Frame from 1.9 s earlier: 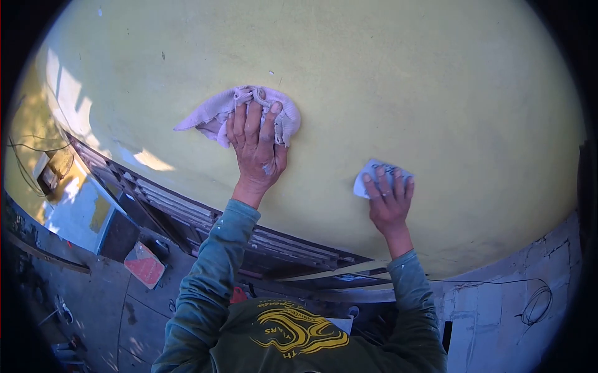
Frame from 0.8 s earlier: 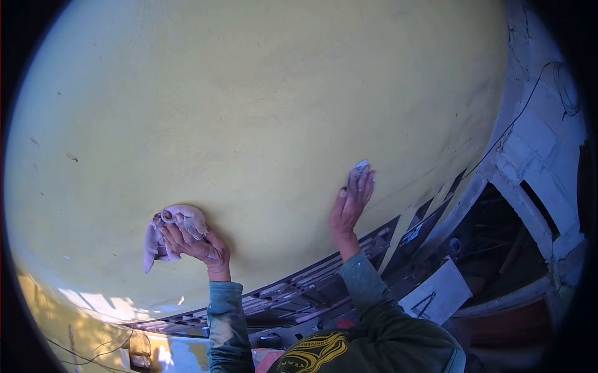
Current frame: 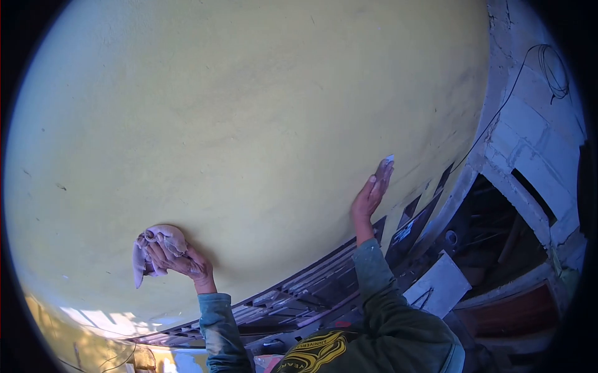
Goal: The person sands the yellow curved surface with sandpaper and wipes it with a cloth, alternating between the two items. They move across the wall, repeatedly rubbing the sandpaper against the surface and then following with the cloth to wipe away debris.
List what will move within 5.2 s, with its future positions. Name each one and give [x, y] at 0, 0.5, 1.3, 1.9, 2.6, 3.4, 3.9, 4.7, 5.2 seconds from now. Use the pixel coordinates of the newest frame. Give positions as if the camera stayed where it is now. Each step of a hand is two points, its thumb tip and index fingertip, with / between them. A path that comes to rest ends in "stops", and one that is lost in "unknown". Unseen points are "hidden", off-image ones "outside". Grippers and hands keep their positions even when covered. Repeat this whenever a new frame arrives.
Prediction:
folded sandpaper sheet: [385, 168] [404, 162] [303, 192] [303, 185] [399, 109] [254, 206] [239, 193] [337, 32] [388, 67]
right hand: [365, 180]/[377, 165] [388, 171]/[398, 159] [302, 199]/[295, 182] [304, 197]/[294, 177] [381, 123]/[390, 106] [260, 212]/[242, 201] [248, 204]/[225, 193] [306, 59]/[305, 29] [365, 88]/[370, 64]

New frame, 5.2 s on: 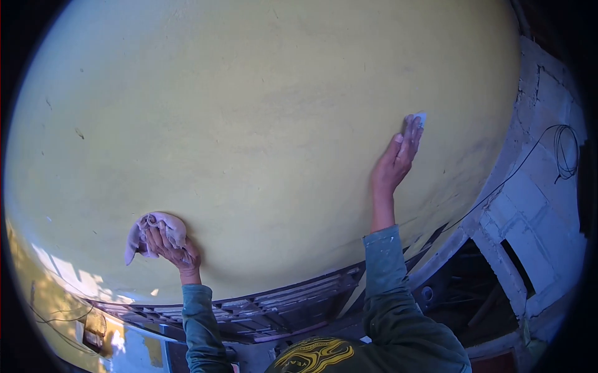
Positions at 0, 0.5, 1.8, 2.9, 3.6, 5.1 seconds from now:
pale pink cloth: [156, 234] [154, 236] [220, 216] stops
folded sandpaper sheet: [415, 126] [440, 163] [406, 154] [450, 102] [409, 74] [454, 56]
left hand: [181, 236]/[158, 223] [173, 236]/[151, 225] [239, 217]/[225, 197] [243, 217]/[233, 197] stops
right hand: [389, 139]/[400, 119] [425, 166]/[431, 154] [407, 164]/[410, 144] [437, 114]/[442, 98] [401, 97]/[403, 73] [442, 64]/[447, 48]

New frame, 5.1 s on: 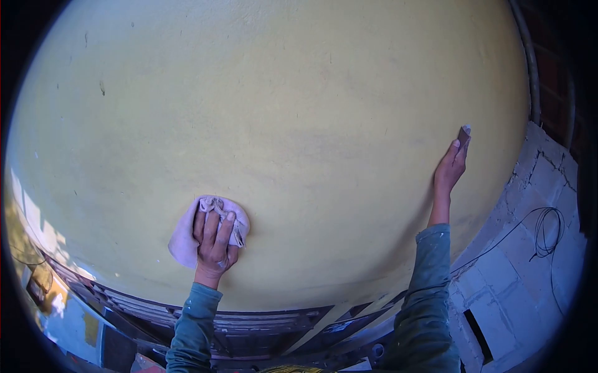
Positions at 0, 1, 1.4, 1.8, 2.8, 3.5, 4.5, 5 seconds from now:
folded sandpaper sheet: [463, 136] [459, 120] [450, 131] [426, 151] [436, 146] hidden [380, 163] [335, 155]
right hand: [450, 141]/[459, 127] [443, 125]/[451, 108] [424, 138]/[443, 119] [398, 170]/[427, 142] [405, 159]/[434, 136] unknown

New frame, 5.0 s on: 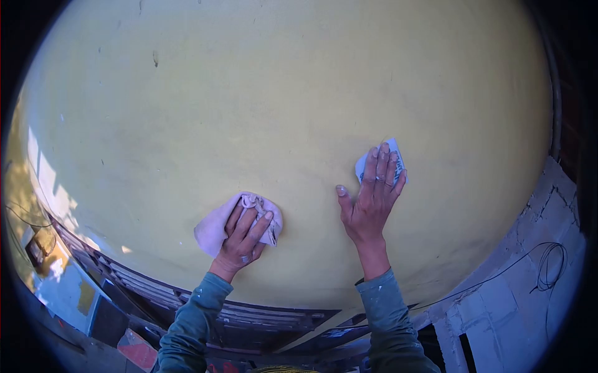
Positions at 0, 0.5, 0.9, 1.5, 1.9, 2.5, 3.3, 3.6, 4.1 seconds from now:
pale pink cloth: [239, 222] [236, 171] [350, 190] [416, 216] [478, 93] [466, 54] [174, 156] [133, 199] [133, 211]
folded sandpaper sheet: [380, 164] [443, 181] [413, 239] [415, 238] [410, 240] [409, 239] [406, 242] [400, 245] [393, 225]
left hand: [261, 233]/[269, 215] [256, 181]/[254, 154] [350, 226]/[381, 212] [397, 231]/[424, 221] [484, 125]/[497, 111] [474, 75]/[480, 61] [192, 161]/[172, 140] [138, 194]/[126, 181] [124, 215]/[127, 195]
right hand: [334, 186]/[369, 151] [413, 191]/[438, 175] [394, 242]/[413, 231] [392, 243]/[409, 231] [391, 243]/[408, 230] [392, 244]/[407, 230] [384, 248]/[399, 236] [381, 253]/[394, 239] [370, 235]/[387, 219]

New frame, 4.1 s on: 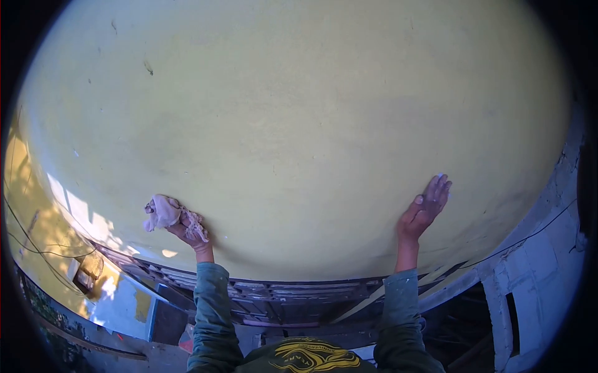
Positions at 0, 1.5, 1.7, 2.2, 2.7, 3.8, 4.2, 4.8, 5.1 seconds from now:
pale pink cloth: [172, 216] [164, 228] [163, 231] [164, 233] [163, 232] [163, 232] [164, 232] [165, 232] [172, 237]
folded sandpaper sheet: [439, 185] [182, 113] [164, 129] [145, 144] [162, 82] [162, 52] [162, 51] [158, 81] [143, 11]
left hand: [164, 222]/[163, 203] [175, 223]/[161, 215] [172, 229]/[159, 221] [173, 235]/[165, 229] [173, 236]/[163, 226] [171, 235]/[161, 226] [173, 234]/[162, 225] [172, 236]/[165, 228] [183, 239]/[173, 229]
right hand: [417, 198]/[432, 179] [198, 140]/[160, 131] [179, 150]/[148, 141] [158, 160]/[134, 155] [175, 90]/[145, 77] [184, 70]/[150, 63] [183, 72]/[149, 65] [174, 108]/[140, 99] [159, 42]/[132, 33]

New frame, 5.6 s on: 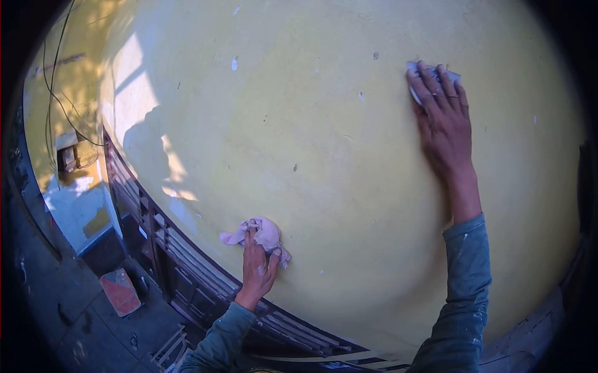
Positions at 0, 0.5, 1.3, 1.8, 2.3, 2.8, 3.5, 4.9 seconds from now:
folded sandpaper sheet: [432, 83] [399, 72] [273, 115] [237, 108] [246, 77] [252, 73] [222, 108] [203, 105]
right hand: [418, 112]/[408, 83] [392, 105]/[379, 77] [285, 129]/[267, 104] [247, 126]/[230, 106] [252, 97]/[239, 78] [255, 92]/[245, 72] [233, 126]/[219, 114] [210, 112]/[200, 97]

